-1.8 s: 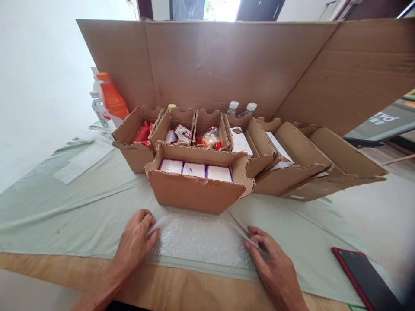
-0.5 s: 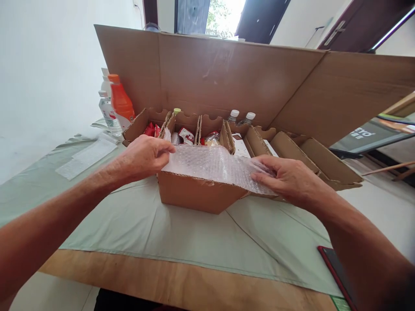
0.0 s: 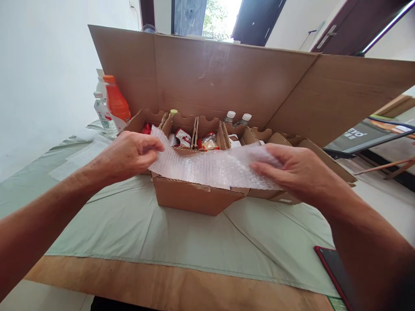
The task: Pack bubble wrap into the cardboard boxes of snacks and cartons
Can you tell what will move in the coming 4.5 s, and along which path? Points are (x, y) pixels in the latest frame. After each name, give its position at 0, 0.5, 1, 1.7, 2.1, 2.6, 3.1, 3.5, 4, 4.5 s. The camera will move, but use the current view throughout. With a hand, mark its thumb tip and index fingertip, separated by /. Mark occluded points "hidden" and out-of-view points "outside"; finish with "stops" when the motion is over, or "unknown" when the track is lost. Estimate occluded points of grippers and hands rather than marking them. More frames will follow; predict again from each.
clear bubble wrap sheet: (209, 168) (199, 227) (196, 244) (180, 239) (180, 240) (178, 240) (180, 241) (183, 240) (199, 160) (202, 169)
left hand: (153, 151)/(160, 153) (108, 222)/(118, 216) (186, 252)/(193, 238) (171, 238)/(178, 222) (170, 237)/(178, 230) (145, 230)/(144, 232) (147, 238)/(143, 218) (148, 237)/(147, 243) (152, 164)/(156, 146) (167, 160)/(168, 164)
right hand: (253, 162)/(252, 162) (257, 228)/(253, 214) (227, 244)/(226, 226) (203, 242)/(196, 237) (213, 238)/(215, 239) (205, 239)/(210, 230) (213, 252)/(209, 231) (217, 255)/(216, 236) (237, 171)/(240, 145) (235, 170)/(225, 165)

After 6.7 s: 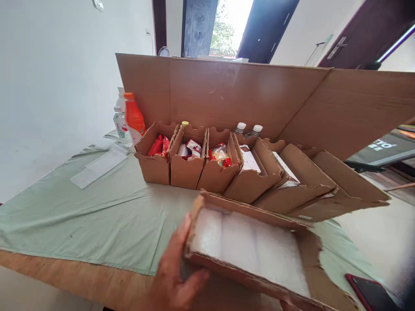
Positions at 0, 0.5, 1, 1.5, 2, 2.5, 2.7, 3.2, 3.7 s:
clear bubble wrap sheet: (248, 248) (198, 210) (79, 196) (105, 158) (125, 141) stops
cardboard box of purple and white cartons: (253, 255) (205, 219) (87, 204) (110, 167) (122, 154) stops
left hand: (196, 258)/(182, 217) (159, 238)/(143, 212) (83, 248)/(40, 238) (113, 192)/(82, 185) (140, 185)/(136, 175) (137, 240)/(132, 217) (133, 255)/(133, 229) (136, 263)/(137, 243) (136, 263)/(136, 244)

